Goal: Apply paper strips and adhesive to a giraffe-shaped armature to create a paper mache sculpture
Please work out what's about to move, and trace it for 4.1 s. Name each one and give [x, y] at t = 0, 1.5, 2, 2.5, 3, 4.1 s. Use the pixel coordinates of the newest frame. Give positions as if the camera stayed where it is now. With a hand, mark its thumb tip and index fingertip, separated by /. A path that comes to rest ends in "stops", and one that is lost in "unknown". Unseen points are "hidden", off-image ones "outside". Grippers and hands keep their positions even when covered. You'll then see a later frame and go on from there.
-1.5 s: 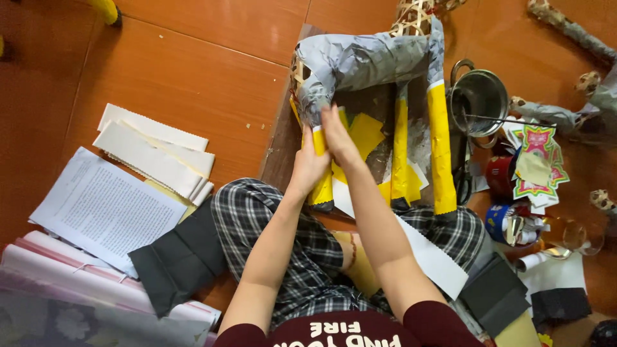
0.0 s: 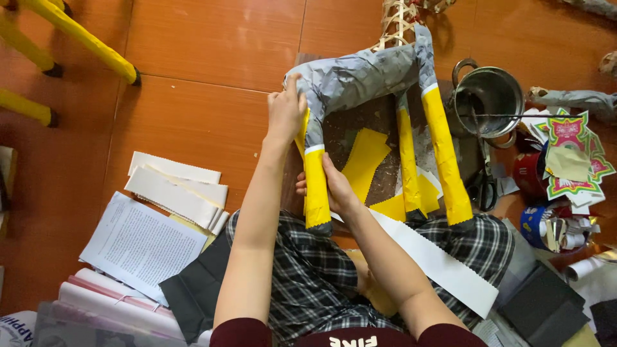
giraffe armature with yellow legs: [355, 96] [214, 123] [222, 109] [214, 148] [220, 101] [220, 101]
white-backed yellow paper strip: [429, 258] [429, 258] [429, 258] [392, 236] [450, 296] [428, 306]
left hand: [305, 96]/[302, 77] [249, 258]/[198, 228] [213, 247]/[191, 218] [173, 258]/[188, 220] [311, 273]/[313, 272] [385, 272]/[397, 255]
right hand: [325, 156]/[311, 160] [309, 238]/[303, 192] [332, 229]/[325, 192] [390, 237]/[398, 214] [388, 263]/[392, 236] [395, 277]/[394, 271]

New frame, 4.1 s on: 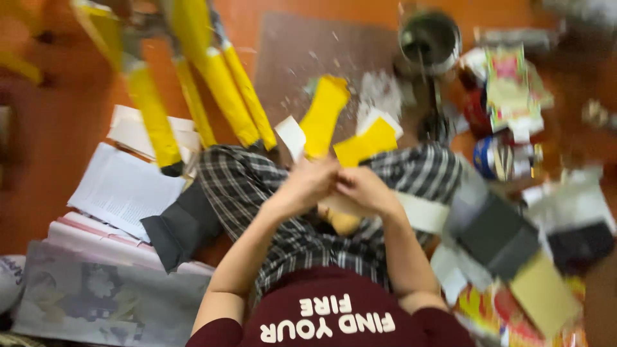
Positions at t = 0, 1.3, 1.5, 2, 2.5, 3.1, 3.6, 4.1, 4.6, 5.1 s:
white-backed yellow paper strip: [357, 198] [305, 198] [333, 225] [288, 186] [311, 158] [331, 103] [332, 99] [335, 96] [320, 88] [314, 91]
metal glue tongs: [429, 67] [429, 67] [429, 67] [429, 67] [429, 67] [429, 67] [483, 31] [476, 29] [335, 68] [311, 52]
left hand: [329, 184]/[338, 166] [314, 176]/[312, 182] [337, 170]/[346, 169] [321, 163]/[316, 140] [340, 135]/[323, 96] [325, 140]/[317, 130] [321, 136]/[311, 130] [321, 130]/[318, 128] [329, 134]/[320, 130] [322, 139]/[318, 138]
right hand: [336, 186]/[337, 183] [367, 146]/[367, 146] [311, 207]/[310, 205] [260, 270]/[244, 264] [332, 112]/[330, 112] [432, 83]/[460, 44] [476, 75]/[471, 79] [464, 80]/[460, 82] [356, 112]/[348, 98] [336, 110]/[326, 88]

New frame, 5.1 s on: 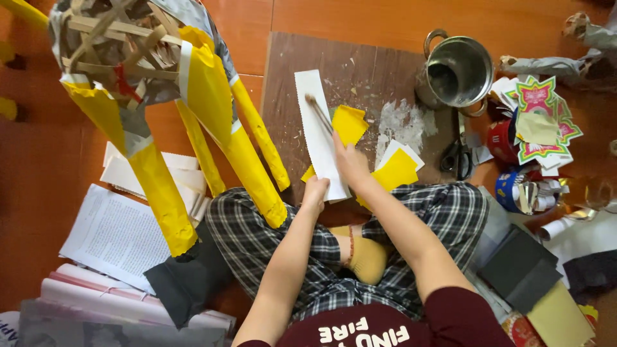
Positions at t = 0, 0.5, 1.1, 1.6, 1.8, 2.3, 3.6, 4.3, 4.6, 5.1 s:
white-backed yellow paper strip: [320, 135] [318, 130] [325, 151] [332, 144] [334, 142] [334, 150] [391, 179] [251, 257] [176, 159] [186, 166]
metal glue tongs: [324, 119] [332, 138] [354, 193] [369, 208] [366, 224] [393, 219] [467, 140] stops
left hand: [329, 180]/[324, 175] [327, 179]/[322, 174] [328, 177]/[324, 176] [329, 178]/[331, 177] [327, 174]/[332, 175] [329, 174]/[336, 171] [380, 199]/[376, 174] [199, 260]/[202, 251] [132, 180]/[134, 177] [117, 220]/[112, 216]
right hand: [344, 153]/[333, 132] [353, 167]/[343, 146] [376, 220]/[360, 200] [380, 236]/[374, 216] [382, 259]/[373, 239] [399, 253]/[398, 234] [408, 204]/[405, 195] [284, 278]/[291, 283] [187, 152]/[198, 155] [250, 113]/[243, 107]

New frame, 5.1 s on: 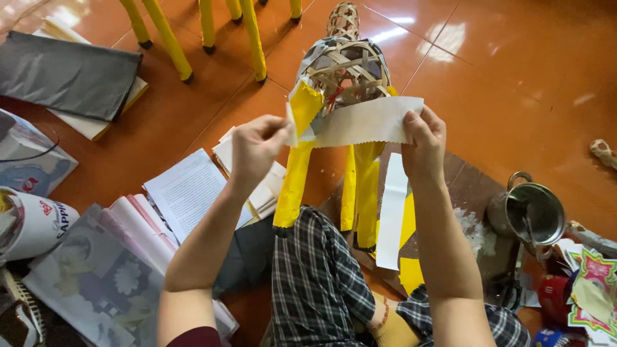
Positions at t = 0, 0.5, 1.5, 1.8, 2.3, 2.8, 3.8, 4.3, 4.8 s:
giraffe armature with yellow legs: [339, 92] [339, 92] [339, 92] [339, 92] [356, 87] [350, 91] [348, 94] [349, 93] [353, 96]
white-backed yellow paper strip: [352, 123] [353, 130] [364, 143] [364, 136] [343, 105] [313, 99] [316, 107] [316, 111] [317, 116]
left hand: [290, 130]/[289, 126] [321, 132]/[329, 127] [332, 113]/[334, 112] [326, 110]/[329, 112] [335, 126]/[344, 111] [297, 97]/[302, 88] [298, 80]/[303, 80] [293, 87]/[299, 70] [312, 67]/[316, 71]
right hand: [410, 115]/[404, 112] [388, 126]/[381, 122] [402, 142]/[392, 147] [404, 134]/[396, 140] [365, 83]/[361, 93] [344, 125]/[351, 92] [339, 137]/[333, 137] [341, 140]/[334, 139] [342, 142]/[336, 142]

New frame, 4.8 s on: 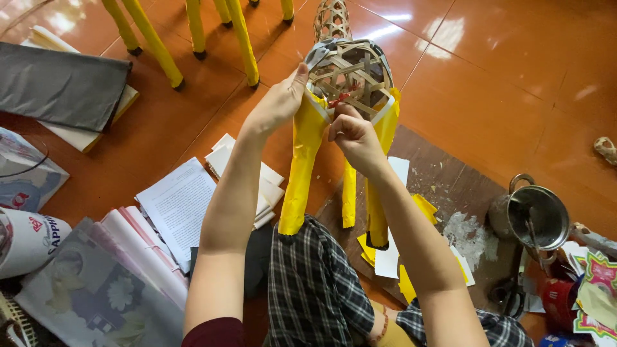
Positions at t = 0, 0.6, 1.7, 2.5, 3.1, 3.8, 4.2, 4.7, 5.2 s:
white-backed yellow paper strip: [310, 116] [308, 110] [301, 102] [290, 94] stops
white-backed yellow paper strip: [389, 236] [389, 236] hidden [411, 218] [421, 213] [399, 198] [392, 200] [389, 195] [404, 198]
metal glue tongs: [533, 236] [533, 236] [533, 236] [533, 236] [538, 233] [469, 225] [406, 170] [402, 253] [415, 284]
left hand: [304, 66]/[309, 69] [306, 138]/[289, 118] [302, 216]/[277, 168] [391, 258]/[377, 246] [397, 257]/[380, 241] [383, 237]/[378, 232] [382, 241]/[376, 237] [380, 231]/[371, 233] [389, 224]/[389, 228]
right hand: [337, 141]/[331, 141] [326, 127]/[318, 109] [351, 231]/[385, 194] [443, 255]/[437, 253] [535, 258]/[535, 253] [478, 251]/[470, 238] [412, 199]/[408, 183] [406, 296]/[402, 275] [423, 326]/[418, 301]

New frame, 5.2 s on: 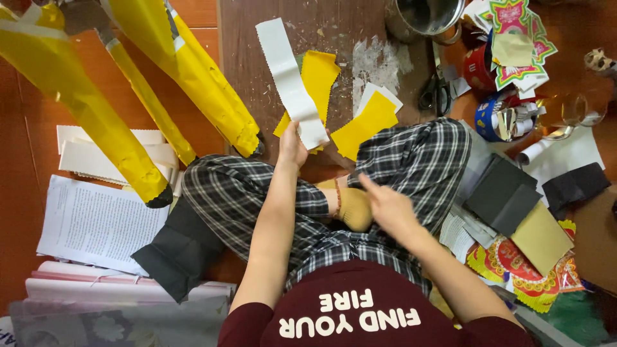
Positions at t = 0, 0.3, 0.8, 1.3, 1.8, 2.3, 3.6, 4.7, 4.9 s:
giraffe armature with yellow legs: [101, 39] [101, 39] [101, 39] [101, 39] [101, 39] [101, 39] [101, 39] [43, 4] [91, 32]
white-backed yellow paper strip: [39, 58] [39, 58] [39, 58] [39, 58] [39, 58] [39, 58] [39, 58] [11, 26] [67, 57]
white-backed yellow paper strip: [290, 84] [292, 83] [291, 81] [293, 90] [288, 93] [284, 94] [290, 95] [380, 108] [364, 112]
metal glue tongs: [345, 169] [336, 161] [365, 131] [280, 42] [287, 47] [265, 45] [409, 12] [426, 64] [426, 64]
left hand: [300, 116]/[306, 116] [299, 114]/[308, 113] [299, 114]/[304, 115] [301, 120]/[299, 124] [298, 121]/[293, 127] [302, 121]/[293, 130] [308, 131]/[311, 127] [235, 104]/[186, 87] [273, 153]/[212, 121]
right hand: [371, 195]/[359, 175] [365, 196]/[357, 174] [371, 158]/[375, 144] [305, 73]/[305, 64] [305, 71]/[307, 61] [291, 74]/[292, 63] [409, 33]/[401, 34] [401, 118]/[401, 104] [375, 118]/[378, 112]

